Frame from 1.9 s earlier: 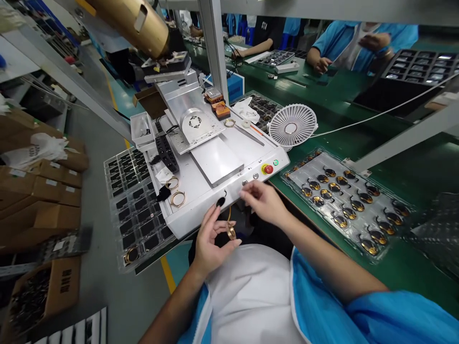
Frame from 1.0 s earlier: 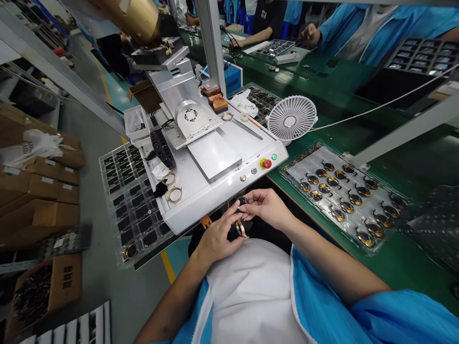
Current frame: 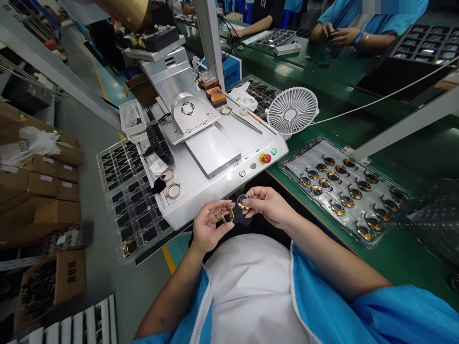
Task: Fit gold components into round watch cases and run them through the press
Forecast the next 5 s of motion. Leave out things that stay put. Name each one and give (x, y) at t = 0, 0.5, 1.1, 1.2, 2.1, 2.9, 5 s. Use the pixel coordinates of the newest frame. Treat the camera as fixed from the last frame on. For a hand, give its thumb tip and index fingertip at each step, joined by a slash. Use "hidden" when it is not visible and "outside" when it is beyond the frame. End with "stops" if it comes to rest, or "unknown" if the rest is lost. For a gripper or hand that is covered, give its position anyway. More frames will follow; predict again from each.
black disc with gold ribbon: (243, 202) (228, 217) (229, 218) (229, 219) (231, 217) (223, 210) hidden
left hand: (233, 226)/(225, 204) (233, 232)/(221, 212) (233, 232)/(220, 207) (234, 233)/(220, 207) (237, 230)/(225, 208) (233, 219)/(211, 194) (135, 249)/(137, 248)
right hand: (240, 203)/(245, 204) (228, 221)/(238, 211) (229, 220)/(237, 210) (229, 220)/(237, 210) (223, 219)/(239, 216) (231, 163)/(245, 168) unknown

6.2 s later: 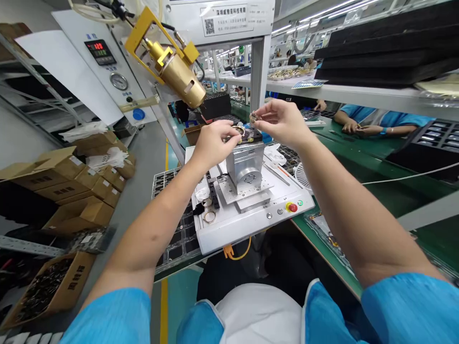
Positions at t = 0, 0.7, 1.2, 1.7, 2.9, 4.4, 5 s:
gold round watch case: (254, 118) (295, 223) (277, 246) (265, 254) (265, 267) stops
black disc with gold ribbon: (362, 223) (362, 223) (362, 223) (357, 217) (276, 239) (272, 234) (276, 236)
left hand: (237, 138)/(237, 140) (249, 188)/(245, 170) (265, 257)/(264, 241) (267, 257)/(264, 240) (265, 280)/(265, 242) (273, 291)/(269, 249) (270, 290)/(265, 243)
right hand: (250, 128)/(252, 120) (291, 225)/(292, 206) (277, 260)/(278, 229) (338, 219)/(336, 217) (275, 242)/(269, 244) (266, 237)/(269, 238) (271, 237)/(273, 241)

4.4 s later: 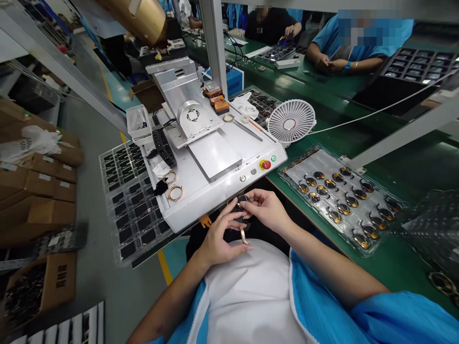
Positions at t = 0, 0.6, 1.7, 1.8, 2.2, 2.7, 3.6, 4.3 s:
gold round watch case: (243, 235) (241, 235) (229, 223) (229, 222) (232, 223) (223, 207) (225, 211) (402, 258)
black disc with gold ribbon: (242, 201) (247, 203) (232, 220) (233, 219) (234, 220) (225, 207) (224, 211) (404, 258)
left hand: (249, 250)/(243, 213) (246, 250)/(238, 210) (235, 237)/(222, 211) (234, 237)/(222, 211) (236, 235)/(225, 214) (227, 215)/(221, 197) (234, 220)/(217, 197) (247, 222)/(250, 210)
right hand: (238, 204)/(242, 203) (242, 204)/(247, 205) (229, 225)/(238, 214) (228, 225)/(237, 214) (224, 225)/(239, 222) (234, 165)/(245, 171) (223, 214)/(236, 214) (399, 258)/(396, 259)

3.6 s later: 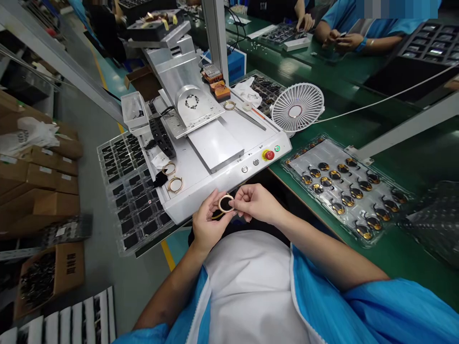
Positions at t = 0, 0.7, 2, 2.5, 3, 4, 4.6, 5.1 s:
gold round watch case: (226, 203) (404, 249) hidden hidden hidden hidden hidden hidden
gold round watch case: (154, 21) (154, 21) (154, 21) (154, 21) (154, 21) (173, 30) (283, 107) (272, 173)
gold round watch case: hidden hidden (115, 182) (115, 182) (121, 177) hidden (164, 28) (172, 3)
black disc with gold ribbon: (226, 203) (404, 249) hidden hidden hidden hidden hidden hidden
clear plastic compartment tray: (139, 209) hidden (76, 174) (116, 158) stops
left hand: (235, 212)/(218, 189) (249, 213)/(252, 202) (125, 189)/(112, 173) (144, 167)/(141, 162) (161, 178)/(159, 177) (99, 165)/(108, 171) (202, 76)/(189, 54) (211, 181)/(209, 169)
right hand: (225, 206)/(238, 205) (402, 248)/(398, 250) (287, 222)/(286, 220) unknown

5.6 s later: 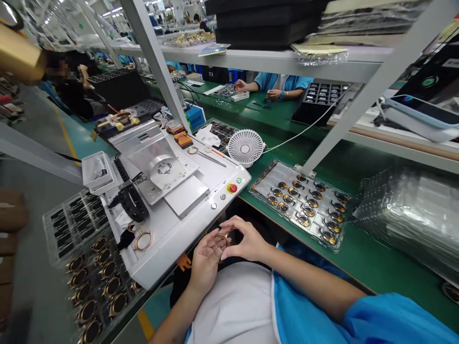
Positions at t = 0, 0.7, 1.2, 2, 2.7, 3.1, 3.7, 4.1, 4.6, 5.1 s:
gold round watch case: (225, 238) (215, 252) (223, 263) (206, 261) (223, 262) (223, 262) (206, 254) (207, 257) (206, 255) (204, 252)
black disc with gold ribbon: (283, 185) (280, 183) (222, 232) (195, 233) (212, 231) (214, 232) (204, 254) (205, 257) (204, 255) (202, 252)
left hand: (220, 248)/(218, 232) (217, 253)/(213, 241) (222, 280)/(218, 234) (207, 274)/(197, 237) (227, 276)/(215, 244) (225, 275)/(220, 244) (210, 269)/(196, 244) (212, 272)/(196, 247) (212, 269)/(197, 246) (209, 262)/(195, 244)
right hand: (220, 266)/(218, 230) (270, 184)/(270, 182) (222, 232)/(217, 230) (207, 193)/(215, 190) (206, 237)/(209, 232) (209, 238)/(213, 235) (200, 262)/(213, 246) (202, 260)/(210, 243) (195, 266)/(210, 248) (191, 260)/(209, 251)

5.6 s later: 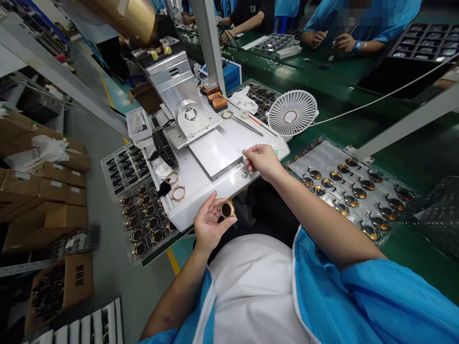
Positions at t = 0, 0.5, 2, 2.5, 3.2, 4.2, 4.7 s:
gold round watch case: (227, 209) (228, 206) hidden hidden hidden hidden outside
gold round watch case: hidden hidden (176, 63) (172, 59) (300, 118) (274, 178) (262, 202)
gold round watch case: hidden hidden (146, 179) (43, 98) (168, 57) stops
black disc with gold ribbon: (227, 209) (228, 206) hidden hidden hidden hidden outside
left hand: (235, 220)/(216, 193) (236, 217)/(214, 192) (144, 183)/(138, 176) (103, 97)/(72, 45) (174, 67)/(176, 78) (188, 149)/(183, 129) (258, 209)/(254, 195)
right hand: (236, 148)/(248, 153) (225, 210)/(237, 209) (298, 141)/(307, 143) (170, 72)/(164, 54) (296, 121)/(302, 116) (272, 179)/(272, 156) (254, 223)/(252, 184)

